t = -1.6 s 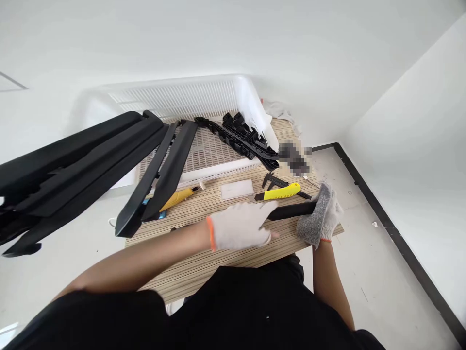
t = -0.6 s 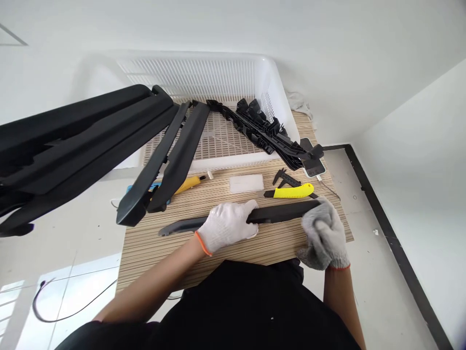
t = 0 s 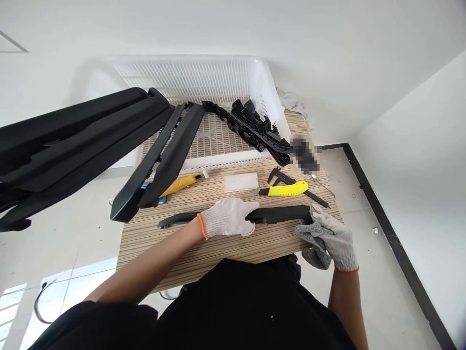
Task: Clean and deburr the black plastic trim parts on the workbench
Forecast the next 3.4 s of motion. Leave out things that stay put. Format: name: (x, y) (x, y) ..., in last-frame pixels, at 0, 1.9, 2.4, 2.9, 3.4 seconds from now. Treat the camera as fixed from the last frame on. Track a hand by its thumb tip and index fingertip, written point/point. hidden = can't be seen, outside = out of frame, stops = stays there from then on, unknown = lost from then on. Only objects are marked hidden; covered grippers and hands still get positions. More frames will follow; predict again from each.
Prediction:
long black plastic trim with hooked end: (240, 215) (238, 222) (271, 217) (274, 220) (271, 218)
grey cleaning cloth: (315, 241) (304, 233) (342, 240) (336, 239) (330, 239)
left hand: (250, 224)/(248, 219) (300, 182)/(301, 167) (236, 222)/(229, 210) (229, 202)/(223, 214) (228, 202)/(222, 215)
right hand: (308, 229)/(312, 213) (298, 222)/(305, 200) (340, 225)/(349, 208) unknown

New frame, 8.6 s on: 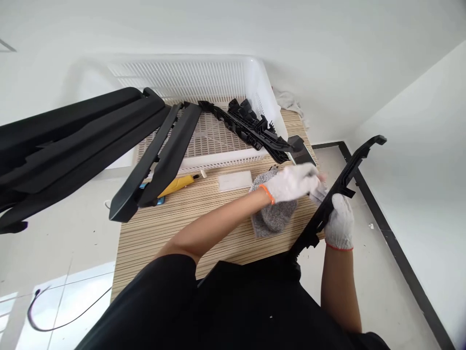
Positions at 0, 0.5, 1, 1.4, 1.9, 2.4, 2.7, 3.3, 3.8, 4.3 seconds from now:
long black plastic trim with hooked end: (331, 197) (327, 202) (332, 198) (371, 177) (346, 169) (341, 168) (335, 162) (307, 169) (305, 170) (302, 171)
grey cleaning cloth: (272, 210) (272, 210) (277, 200) (258, 186) stops
black caliper: hidden (305, 191) (305, 191) (305, 191) (301, 186) (298, 181) (330, 185) (340, 174) (328, 185) (323, 185)
right hand: (336, 194)/(324, 192) (330, 195)/(319, 196) (337, 193)/(327, 195) (384, 180)/(352, 180) unknown

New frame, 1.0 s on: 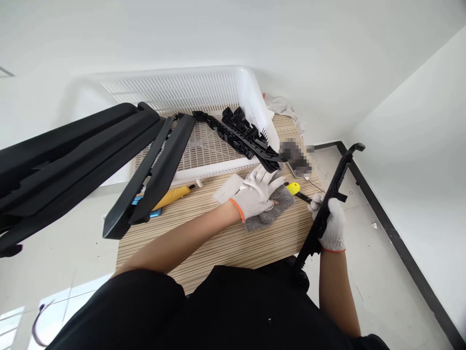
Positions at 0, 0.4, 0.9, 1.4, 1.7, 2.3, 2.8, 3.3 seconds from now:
long black plastic trim with hooked end: (328, 202) (361, 182) (337, 174) (333, 173) (326, 167) (300, 175) (298, 176) (296, 176)
grey cleaning cloth: (272, 206) (252, 194) stops
black caliper: (301, 195) (301, 195) (297, 190) (294, 186) (325, 189) (332, 178) (322, 190) (318, 189)
left hand: (276, 199)/(281, 176) (308, 243)/(308, 232) (304, 246)/(299, 232) (302, 242)/(290, 231) (301, 237)/(302, 227) (302, 230)/(297, 212) (301, 228)/(293, 214) (302, 226)/(291, 213)
right hand: (332, 197)/(322, 199) (374, 185)/(343, 185) unknown

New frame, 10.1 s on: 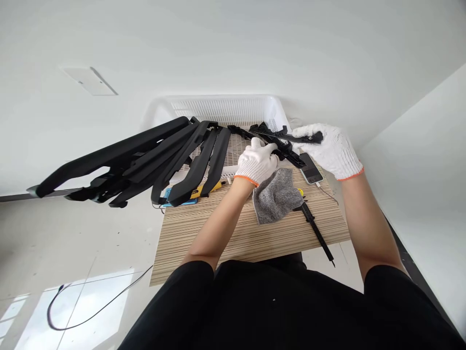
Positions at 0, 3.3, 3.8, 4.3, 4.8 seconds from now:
black caliper: (312, 222) (312, 222) (312, 222) (312, 222) (349, 210)
long black plastic trim with clips: (280, 138) (442, 252) (390, 210) (391, 205) (363, 196)
right hand: (295, 146)/(290, 135) (436, 236)/(423, 243) (410, 205)/(367, 208) (313, 229)/(307, 221) (317, 234)/(315, 230)

